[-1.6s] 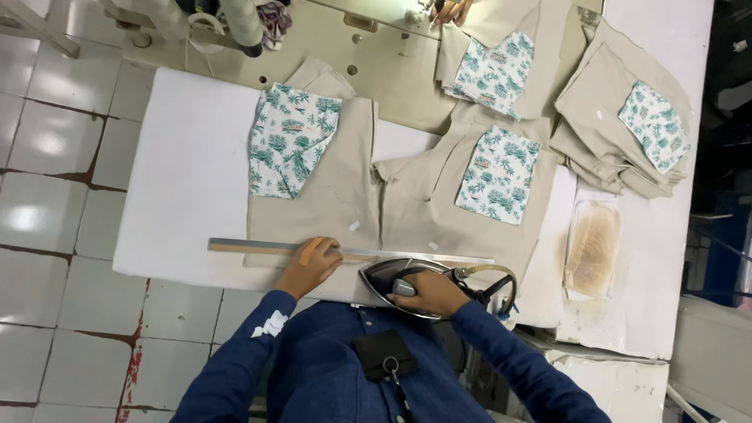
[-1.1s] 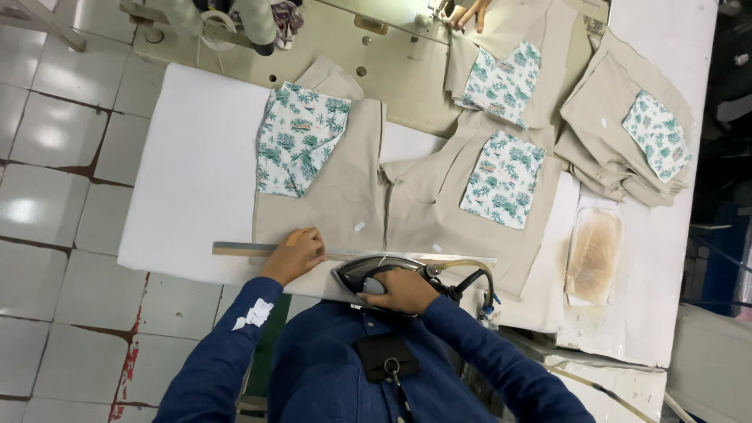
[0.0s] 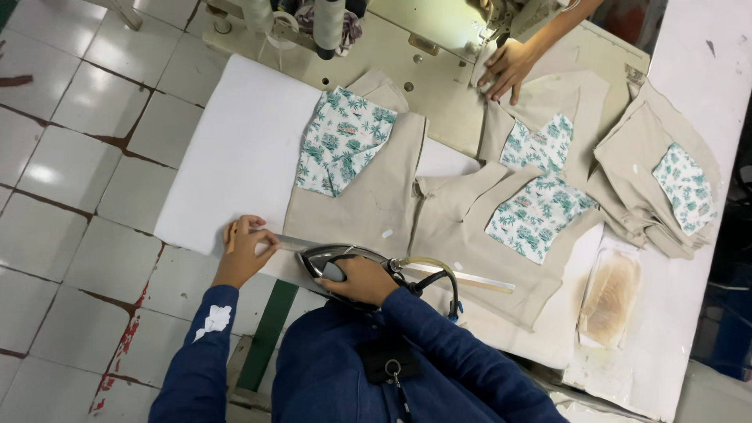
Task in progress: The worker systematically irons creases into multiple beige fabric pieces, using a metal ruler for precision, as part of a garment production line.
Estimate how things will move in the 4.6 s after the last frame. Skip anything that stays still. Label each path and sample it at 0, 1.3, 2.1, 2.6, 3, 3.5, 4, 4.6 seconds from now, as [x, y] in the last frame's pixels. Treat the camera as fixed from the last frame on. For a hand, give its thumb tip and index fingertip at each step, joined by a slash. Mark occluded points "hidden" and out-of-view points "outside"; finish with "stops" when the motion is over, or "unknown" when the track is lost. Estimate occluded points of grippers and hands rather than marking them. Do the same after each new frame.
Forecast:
black steam iron: [349, 273] [300, 257] [597, 319] [615, 322] stops
long metal ruler: [388, 263] [388, 263] [397, 268] [432, 273] [414, 303] [409, 306] stops
left hand: [279, 250]/[271, 246] [180, 280]/[181, 274] [387, 268]/[383, 264] [442, 292]/[440, 277] [402, 302]/[401, 294] [418, 280]/[415, 281] [421, 269]/[426, 268] [422, 263]/[424, 258]
right hand: [317, 281]/[335, 278] [260, 269]/[281, 261] [621, 282]/[604, 308] [499, 303]/[495, 281] [474, 321]/[469, 311] [453, 301]/[454, 291] [463, 284]/[462, 283] [461, 282]/[460, 282]

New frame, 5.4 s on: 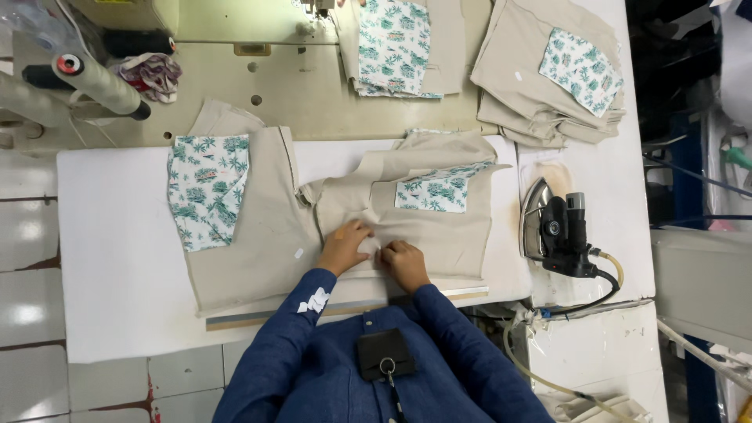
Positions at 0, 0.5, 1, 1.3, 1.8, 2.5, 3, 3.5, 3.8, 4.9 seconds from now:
beige shorts with leaf-print pockets: [320, 223] [320, 223] [320, 223] [320, 223] [320, 223] [320, 223] [322, 220] [322, 214] [320, 206] [317, 207]
left hand: [371, 257]/[371, 237] [371, 256]/[370, 237] [369, 255]/[371, 237] [307, 253]/[305, 242] [282, 277]/[273, 259] [234, 170]/[236, 158] [214, 159]/[215, 140] [247, 135]/[242, 127] [207, 166]/[201, 154] [327, 265]/[345, 261]
right hand: [383, 255]/[382, 254] [381, 259]/[385, 252] [393, 247]/[397, 246] [366, 253]/[368, 249] [300, 261]/[300, 252] [287, 267]/[275, 254] [447, 209]/[445, 210] [438, 162]/[434, 156] [458, 175]/[475, 181] [345, 264]/[338, 256]

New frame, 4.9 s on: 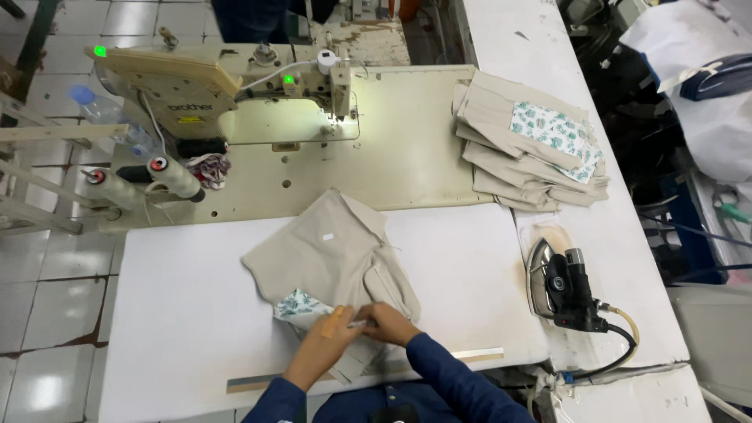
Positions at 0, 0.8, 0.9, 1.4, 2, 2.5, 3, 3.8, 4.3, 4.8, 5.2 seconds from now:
black steam iron: [563, 288] [556, 291] [557, 291] [504, 308] [470, 253] [539, 286] [547, 276] stops
beige shorts with leaf-print pockets: [335, 276] [374, 263] [372, 262] [367, 266] [362, 270] [344, 279] [395, 241] outside outside outside hidden
left hand: [343, 328]/[359, 324] [342, 323]/[342, 318] [331, 328]/[315, 320] [326, 327]/[306, 335] [348, 325]/[326, 327] [311, 330]/[285, 327] [459, 303]/[453, 281] [380, 303]/[387, 294] [378, 312]/[388, 303] [426, 264]/[429, 249] [426, 256]/[426, 242]
right hand: [360, 330]/[354, 322] [551, 269]/[584, 271] [555, 268]/[562, 267] [490, 284]/[498, 292] [461, 221]/[474, 234] [528, 259]/[545, 266] [463, 333]/[451, 334] outside outside [517, 309]/[500, 302] [545, 152]/[540, 165]

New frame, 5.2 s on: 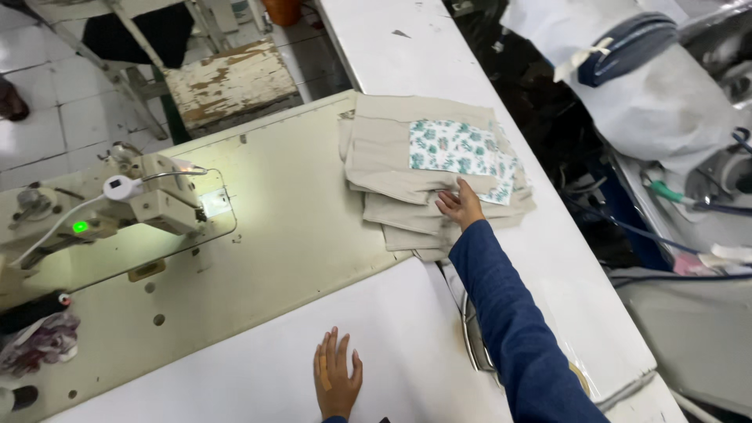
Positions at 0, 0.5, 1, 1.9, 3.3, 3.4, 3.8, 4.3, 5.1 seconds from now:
stack of beige shorts: [435, 170] [450, 178] [443, 171] [377, 418] outside outside stops
left hand: [352, 353]/[348, 336] [350, 354]/[346, 339] [349, 355]/[345, 339] outside/[280, 411] outside outside outside outside outside
right hand: [458, 179]/[459, 188] [493, 182]/[502, 195] [466, 196]/[473, 209] [376, 374]/[374, 333] outside outside outside outside outside

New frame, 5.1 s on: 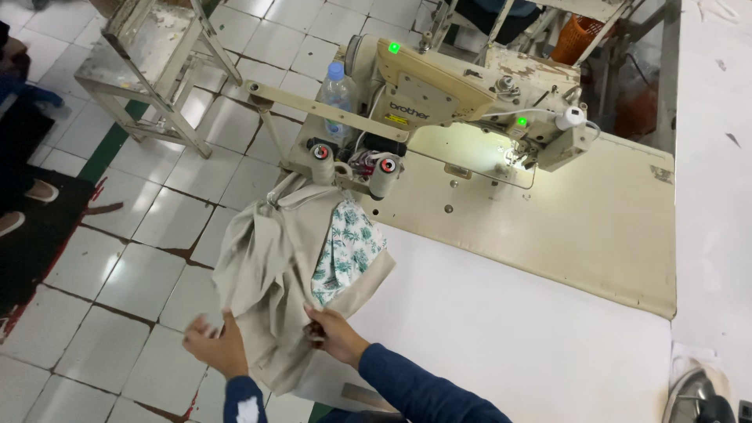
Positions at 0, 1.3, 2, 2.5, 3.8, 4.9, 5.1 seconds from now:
black steam iron: [700, 399] [700, 399] [700, 399] [700, 399] [700, 399] outside outside
long metal ruler: [367, 397] [367, 397] [367, 397] [367, 397] [518, 399] [530, 401] [530, 401]
beige shorts with leaf-print pockets: [280, 288] [530, 384] [550, 305] [504, 342] stops
left hand: [228, 310]/[204, 316] [389, 409]/[386, 412] [366, 298]/[365, 321] [406, 368]/[401, 367] outside/[548, 422] outside outside
right hand: [303, 305]/[316, 320] outside outside/[738, 386] outside/[585, 419] outside [741, 403]/[712, 409] outside

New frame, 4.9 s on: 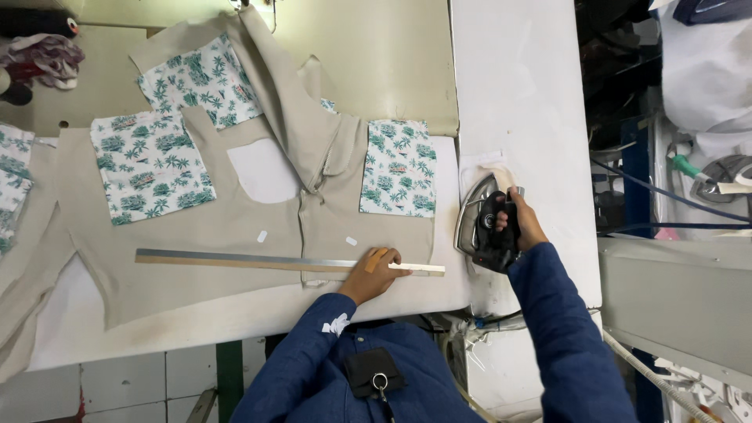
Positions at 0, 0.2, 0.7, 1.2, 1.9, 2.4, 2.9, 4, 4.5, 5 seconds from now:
black steam iron: [490, 226] [487, 258] [439, 301] [381, 297] [350, 298] [321, 297] [287, 301] [199, 312] [168, 313] [126, 323]
long metal ruler: [290, 263] [292, 262] [290, 264] [289, 265] [284, 267] [272, 273] [266, 273] [249, 275] stops
left hand: [397, 272]/[406, 274] [398, 273]/[405, 274] [374, 277]/[371, 276] [299, 288]/[305, 278] [307, 268]/[306, 272] [261, 287]/[250, 282] [245, 281]/[237, 283] [140, 308]/[134, 308] [117, 310]/[114, 313] [43, 348]/[29, 350]
right hand: [511, 186]/[498, 202] [491, 224]/[490, 240] [418, 313]/[430, 301] [356, 308]/[378, 300] [326, 308]/[346, 299] [293, 310]/[315, 297] [257, 322]/[284, 306] [164, 332]/[204, 314] [133, 345]/[170, 312] [80, 347]/[132, 325]

